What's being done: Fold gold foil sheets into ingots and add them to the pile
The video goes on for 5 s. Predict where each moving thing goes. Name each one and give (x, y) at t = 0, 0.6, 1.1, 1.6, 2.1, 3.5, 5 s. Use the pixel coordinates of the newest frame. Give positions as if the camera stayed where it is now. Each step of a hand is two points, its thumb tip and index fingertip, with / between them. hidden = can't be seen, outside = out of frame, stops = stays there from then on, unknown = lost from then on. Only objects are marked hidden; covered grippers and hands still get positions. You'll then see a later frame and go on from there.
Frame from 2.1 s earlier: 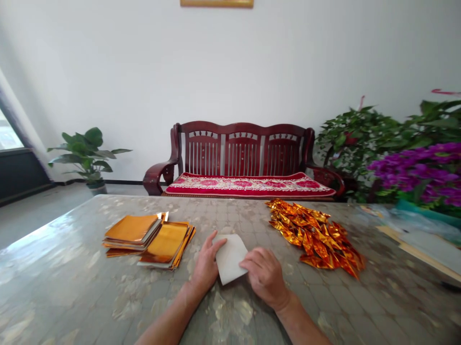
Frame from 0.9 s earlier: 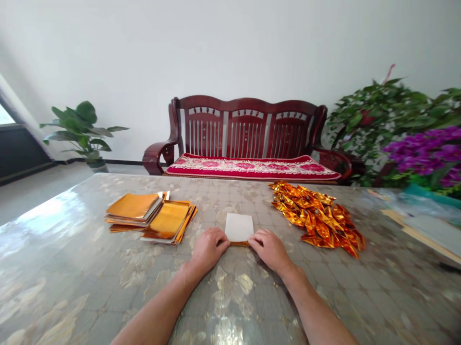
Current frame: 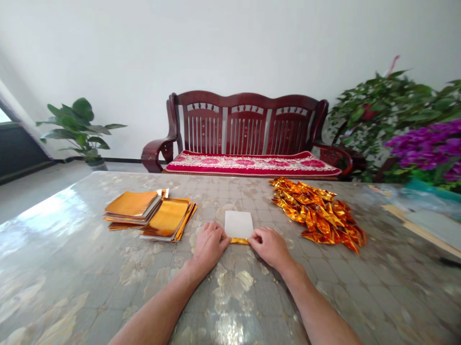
left hand: (228, 237)/(225, 242) (227, 237)/(224, 241) (228, 238)/(223, 242) (229, 237)/(222, 242) (225, 238)/(222, 242) (236, 250)/(241, 245) (228, 253)/(231, 247)

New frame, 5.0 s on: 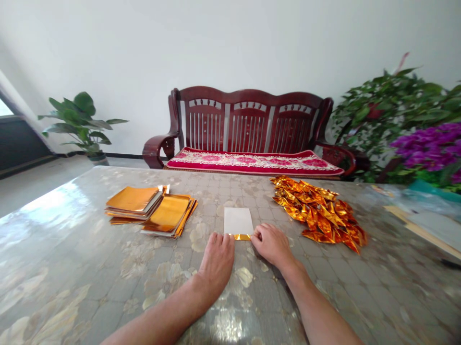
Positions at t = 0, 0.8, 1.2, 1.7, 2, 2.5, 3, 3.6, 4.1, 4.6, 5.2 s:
gold foil sheet with white backing: (238, 223) (238, 223) (238, 223) (237, 223) (237, 223) (237, 224) (237, 223) (224, 222) (226, 234) (227, 239) (240, 220)
left hand: (227, 250)/(231, 243) (235, 252)/(241, 247) (236, 251)/(240, 245) (237, 252)/(242, 244) (235, 251)/(240, 245) (230, 251)/(233, 246) (229, 244)/(230, 243) (234, 240)/(233, 242) (231, 232)/(233, 231) (225, 235)/(220, 224) (228, 226)/(223, 210)
right hand: (255, 235)/(257, 240) (255, 235)/(257, 240) (255, 234)/(257, 240) (253, 233)/(258, 239) (251, 233)/(256, 229) (249, 233)/(255, 226) (259, 227)/(257, 228) (254, 231)/(252, 234) (244, 236)/(242, 227) (243, 238)/(240, 230) (261, 224)/(255, 221)

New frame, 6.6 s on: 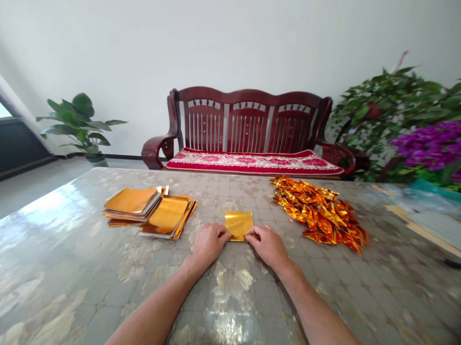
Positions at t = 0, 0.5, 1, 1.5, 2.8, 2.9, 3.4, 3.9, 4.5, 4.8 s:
right hand: (248, 235)/(248, 238) (249, 235)/(249, 238) (251, 235)/(250, 239) (251, 236)/(250, 238) (261, 237)/(249, 224) (262, 237)/(250, 223) (259, 235)/(252, 220) (256, 232)/(252, 219) (254, 229)/(252, 231) (258, 232)/(253, 229)

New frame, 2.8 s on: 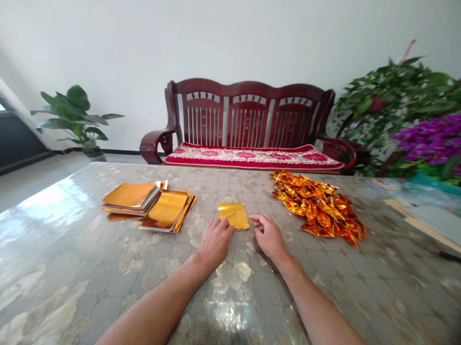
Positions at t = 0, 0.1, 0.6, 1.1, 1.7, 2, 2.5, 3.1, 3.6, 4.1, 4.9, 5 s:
right hand: (259, 231)/(248, 218) (260, 231)/(249, 217) (258, 228)/(251, 214) (255, 226)/(251, 213) (253, 222)/(251, 224) (256, 225)/(251, 223) (253, 221)/(246, 220) (261, 221)/(256, 211) (258, 224)/(256, 211) (257, 222)/(257, 208) (250, 221)/(244, 220) (248, 221)/(243, 223)

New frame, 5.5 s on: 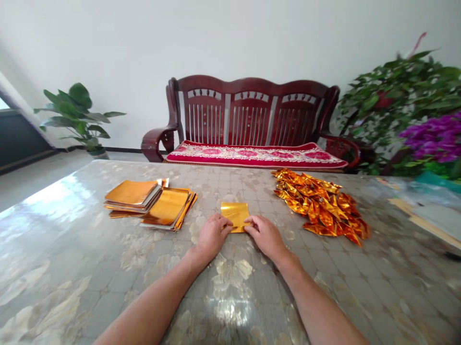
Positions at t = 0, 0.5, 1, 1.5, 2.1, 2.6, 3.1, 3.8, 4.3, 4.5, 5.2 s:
gold foil sheet with white backing: (235, 218) (236, 217) (236, 217) (236, 218) (236, 216) (236, 219) (229, 219) (228, 218) (224, 216) (233, 216) (241, 218)
left hand: (231, 225)/(232, 227) (229, 225)/(224, 230) (229, 227)/(221, 231) (229, 229)/(225, 225) (237, 241)/(242, 237) (228, 241)/(233, 238) (236, 246)/(242, 246) (239, 243)/(247, 245) (236, 226)/(240, 220) (229, 221)/(231, 226) (234, 225)/(239, 225)
right hand: (247, 226)/(245, 226) (246, 226)/(246, 230) (248, 227)/(247, 230) (249, 228)/(249, 230) (246, 227)/(249, 227) (253, 226)/(256, 226) (250, 221)/(253, 219) (245, 222)/(247, 214) (244, 224)/(239, 221) (244, 223)/(242, 225) (248, 223)/(246, 225)

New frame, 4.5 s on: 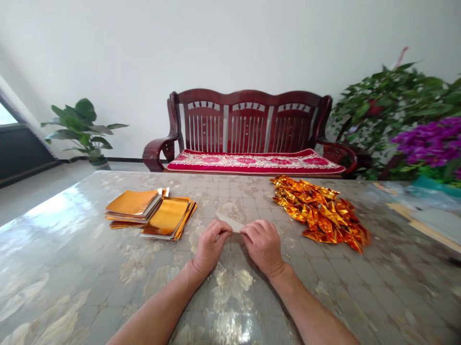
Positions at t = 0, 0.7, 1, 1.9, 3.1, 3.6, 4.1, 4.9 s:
right hand: (244, 231)/(241, 233) (247, 232)/(246, 234) (244, 238)/(245, 240) (249, 233)/(249, 237) (251, 235)/(257, 241) stops

